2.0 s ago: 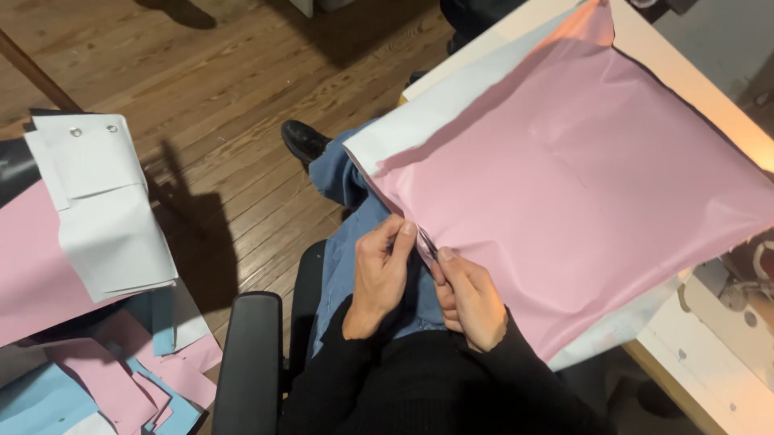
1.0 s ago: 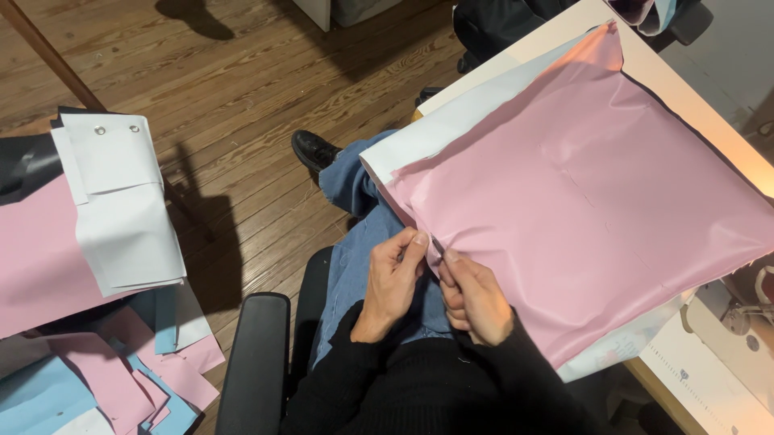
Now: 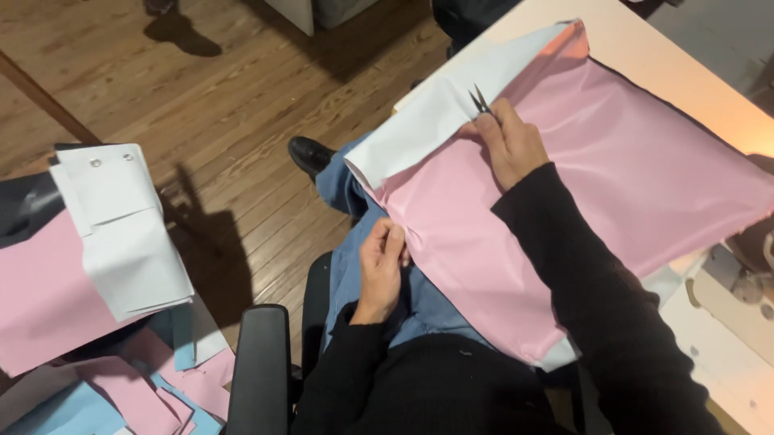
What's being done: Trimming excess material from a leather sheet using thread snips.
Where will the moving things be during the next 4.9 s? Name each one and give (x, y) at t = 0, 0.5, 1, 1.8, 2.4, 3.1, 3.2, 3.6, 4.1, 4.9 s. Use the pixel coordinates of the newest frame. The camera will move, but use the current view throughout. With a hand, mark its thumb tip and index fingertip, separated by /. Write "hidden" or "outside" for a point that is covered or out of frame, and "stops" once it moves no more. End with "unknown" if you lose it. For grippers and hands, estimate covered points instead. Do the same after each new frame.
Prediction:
pink and white leather sheet: (568, 181) (557, 178) (553, 184) (555, 190) stops
thread snips with blue handle: (483, 106) (431, 244) (422, 237) (426, 235) (431, 236) (421, 237) (423, 237) (427, 243) (420, 237) (427, 239)
left hand: (398, 226)/(404, 241) (406, 221)/(413, 236) (404, 226)/(416, 238) (404, 227)/(416, 241) (407, 232)/(416, 247) (394, 214)/(399, 224) (393, 217)/(403, 226) (397, 227)/(407, 230) (397, 229)/(408, 229) (404, 233)/(413, 236)
right hand: (484, 108)/(482, 117) (440, 246)/(438, 273) (433, 240)/(426, 267) (438, 232)/(431, 262) (446, 227)/(444, 258) (434, 241)/(433, 270) (437, 235)/(433, 266) (443, 242)/(443, 274) (433, 238)/(435, 271) (439, 243)/(440, 274)

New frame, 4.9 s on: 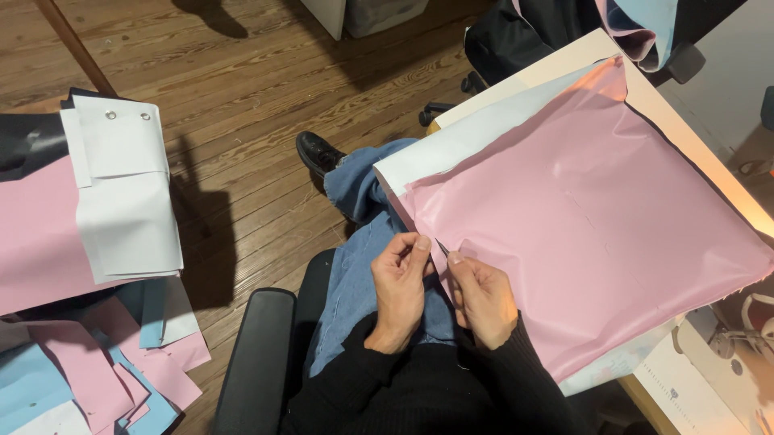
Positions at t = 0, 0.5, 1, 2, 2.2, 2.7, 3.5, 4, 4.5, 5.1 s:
pink and white leather sheet: (577, 222) (577, 220) (575, 219) (575, 219) (573, 221) (573, 218) (613, 191) (630, 202) (604, 208) (608, 222)
thread snips with blue handle: (445, 250) (445, 251) (445, 252) (439, 251) (439, 253) (474, 259) (544, 120) (562, 132) (508, 156) (541, 168)
left hand: (425, 240)/(431, 244) (423, 239)/(431, 242) (422, 237)/(429, 244) (421, 238)/(428, 246) (420, 239)/(430, 245) (414, 236)/(419, 248) (423, 193)/(425, 210) (425, 203)/(419, 211) (419, 168)/(409, 173) (406, 216)/(406, 231)
right hand: (456, 256)/(453, 286) (461, 253)/(465, 288) (460, 258)/(460, 290) (453, 255)/(453, 289) (453, 255)/(450, 289) (488, 261)/(482, 289) (538, 124)/(549, 135) (552, 136)/(564, 126) (505, 160)/(510, 134) (538, 176)/(542, 183)

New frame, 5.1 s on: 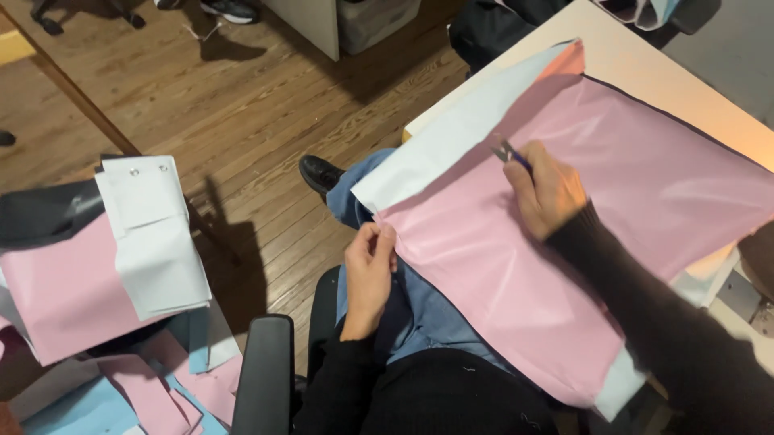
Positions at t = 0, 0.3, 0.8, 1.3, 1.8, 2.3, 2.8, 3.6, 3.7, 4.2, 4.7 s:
pink and white leather sheet: (593, 199) (569, 191) (566, 191) (562, 198) (561, 204) (562, 205) (555, 199) (565, 192) (566, 199) (578, 198) (573, 200)
thread snips with blue handle: (514, 156) (442, 208) (463, 186) (419, 251) (421, 252) (419, 249) (466, 208) (456, 170) (461, 179) (477, 170) (462, 223)
left hand: (390, 227)/(395, 241) (405, 234)/(404, 236) (399, 240)/(401, 242) (397, 235)/(405, 239) (399, 239)/(406, 243) (400, 240)/(406, 248) (392, 233)/(383, 236) (384, 228)/(380, 230) (394, 219)/(383, 223) (393, 217)/(388, 221) (398, 233)/(398, 234)
right hand: (512, 165)/(520, 171) (449, 219)/(445, 242) (471, 196)/(463, 219) (436, 249)/(437, 280) (437, 251)/(438, 281) (433, 253)/(436, 281) (471, 218)/(469, 239) (453, 175)/(464, 167) (452, 188)/(462, 183) (470, 175)/(483, 186) (477, 225)/(467, 246)

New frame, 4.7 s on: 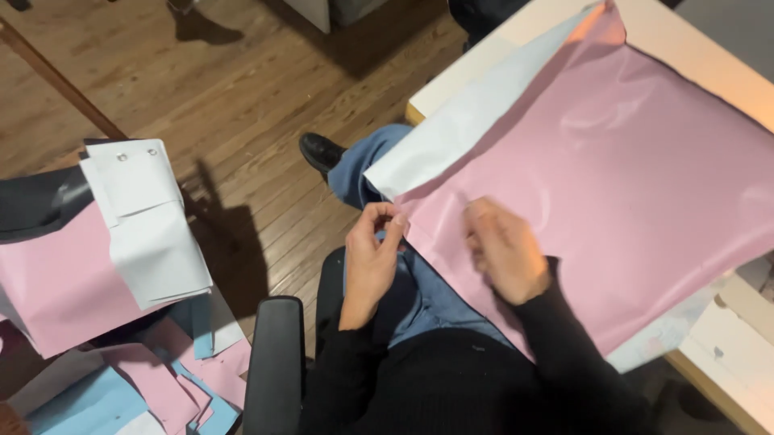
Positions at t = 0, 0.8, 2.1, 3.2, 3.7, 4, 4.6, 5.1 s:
pink and white leather sheet: (584, 179) (583, 177) (604, 185) (580, 184) (583, 188) (583, 189) (594, 193) (602, 190)
thread snips with blue handle: (468, 204) (422, 227) (526, 108) (419, 226) (412, 227) (412, 228) (530, 126) (541, 117)
left hand: (401, 215)/(400, 216) (401, 216)/(406, 219) (398, 203)/(391, 209) (387, 210)/(398, 221) (391, 212)/(402, 226) (391, 213)/(402, 226) (391, 212)/(387, 215) (379, 209)/(390, 215)
right hand: (484, 206)/(473, 228) (435, 227)/(437, 261) (516, 116)/(535, 129) (433, 222)/(440, 256) (426, 227)/(437, 262) (424, 229)/(427, 258) (524, 135)/(540, 132) (534, 121)/(544, 137)

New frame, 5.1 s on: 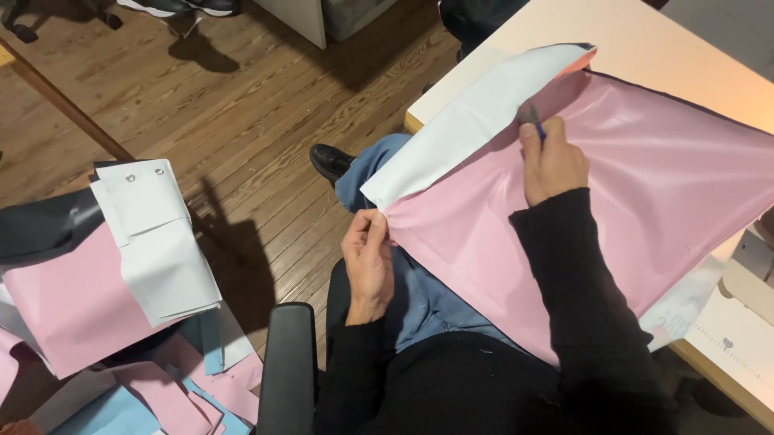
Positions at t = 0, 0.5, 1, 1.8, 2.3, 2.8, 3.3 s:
pink and white leather sheet: (595, 191) (570, 194) (570, 196) (576, 197) (576, 197) (535, 180) (548, 198)
thread snips with blue handle: (535, 122) (421, 229) (412, 233) (411, 232) (489, 191) (562, 116) (591, 124)
left hand: (378, 214)/(389, 220) (386, 217)/(394, 226) (391, 219)/(401, 224) (392, 220)/(402, 227) (389, 216)/(388, 220) (379, 210)/(380, 220) (380, 223)/(390, 226)
right hand: (527, 126)/(539, 141) (433, 227)/(437, 261) (424, 237)/(430, 269) (422, 239)/(429, 267) (484, 197)/(488, 208) (553, 127)/(572, 140) (591, 134)/(574, 162)

